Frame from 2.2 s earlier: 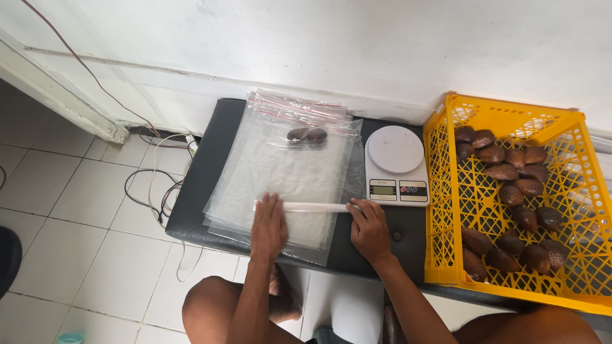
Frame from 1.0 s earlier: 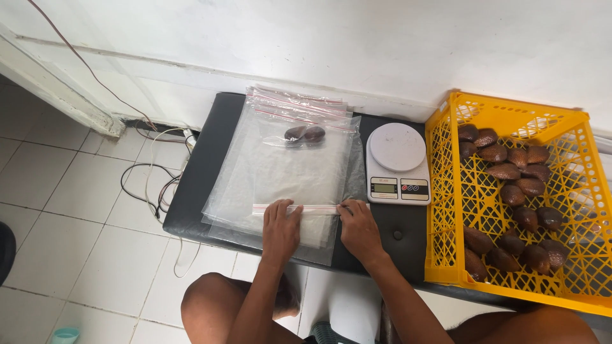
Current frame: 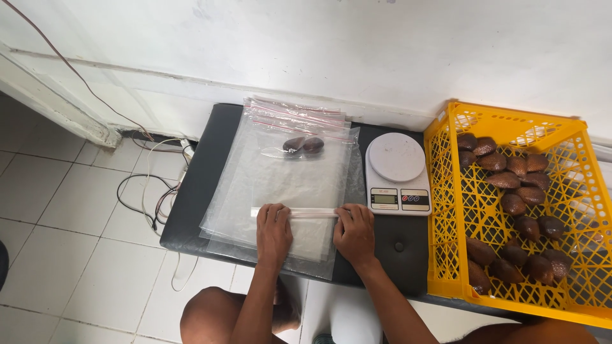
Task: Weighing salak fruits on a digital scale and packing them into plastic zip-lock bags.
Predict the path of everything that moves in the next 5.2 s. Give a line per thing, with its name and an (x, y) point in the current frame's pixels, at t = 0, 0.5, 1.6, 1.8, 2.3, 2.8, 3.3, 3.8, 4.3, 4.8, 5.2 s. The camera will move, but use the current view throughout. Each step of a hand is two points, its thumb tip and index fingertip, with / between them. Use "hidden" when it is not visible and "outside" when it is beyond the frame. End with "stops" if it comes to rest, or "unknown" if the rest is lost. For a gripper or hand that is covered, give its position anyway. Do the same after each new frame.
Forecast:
clear zip-lock bag with two salak fruits: (303, 172) (303, 177) (304, 180) (304, 180) (305, 185) (305, 185) (305, 188) (306, 192) (304, 194) stops
left hand: (284, 217)/(289, 212) (278, 217)/(284, 210) (281, 217)/(285, 210) (281, 217)/(284, 212) (280, 216)/(284, 213) (280, 217)/(283, 209) (279, 217)/(283, 208) (279, 216)/(281, 210) (279, 217)/(280, 203) (282, 213)/(283, 208) (282, 210)/(281, 211)

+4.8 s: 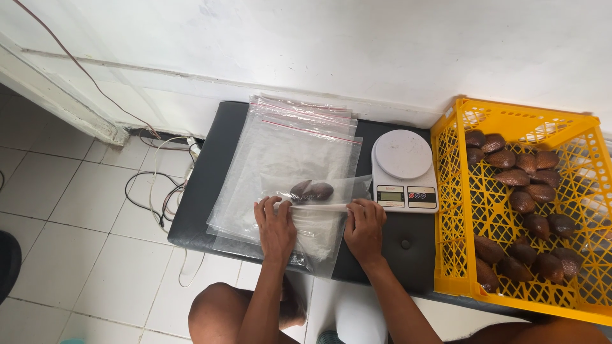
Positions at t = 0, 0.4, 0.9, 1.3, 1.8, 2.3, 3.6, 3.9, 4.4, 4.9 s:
clear zip-lock bag with two salak fruits: (313, 194) (307, 195) (299, 195) (310, 193) (340, 207) (567, 184) outside outside outside outside
left hand: (288, 210)/(289, 205) (288, 207)/(287, 208) (287, 198)/(287, 199) (307, 242)/(300, 225) (300, 223)/(283, 205) (395, 212)/(388, 193) (541, 269)/(522, 232) (543, 275)/(524, 238) (564, 278)/(547, 244) (602, 290)/(604, 282)
right hand: (352, 212)/(347, 209) (337, 212)/(334, 207) (319, 197)/(315, 195) (330, 183)/(325, 183) (351, 182)/(346, 186) (544, 165)/(541, 159) (531, 198)/(600, 158) (520, 184)/(585, 163) (543, 202)/(601, 179) (572, 173)/outside

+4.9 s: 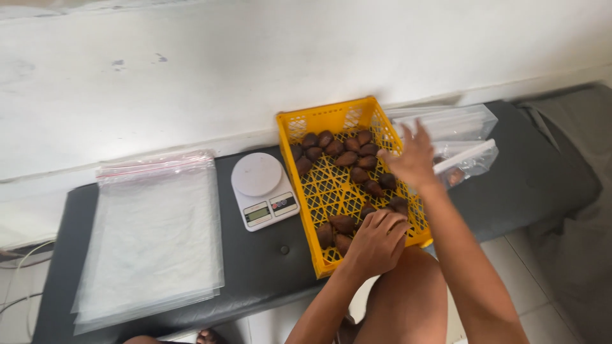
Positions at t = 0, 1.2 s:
left hand: (408, 235)/(409, 228) (264, 211)/(265, 206)
right hand: (377, 153)/(400, 125) (357, 212)/(360, 208)

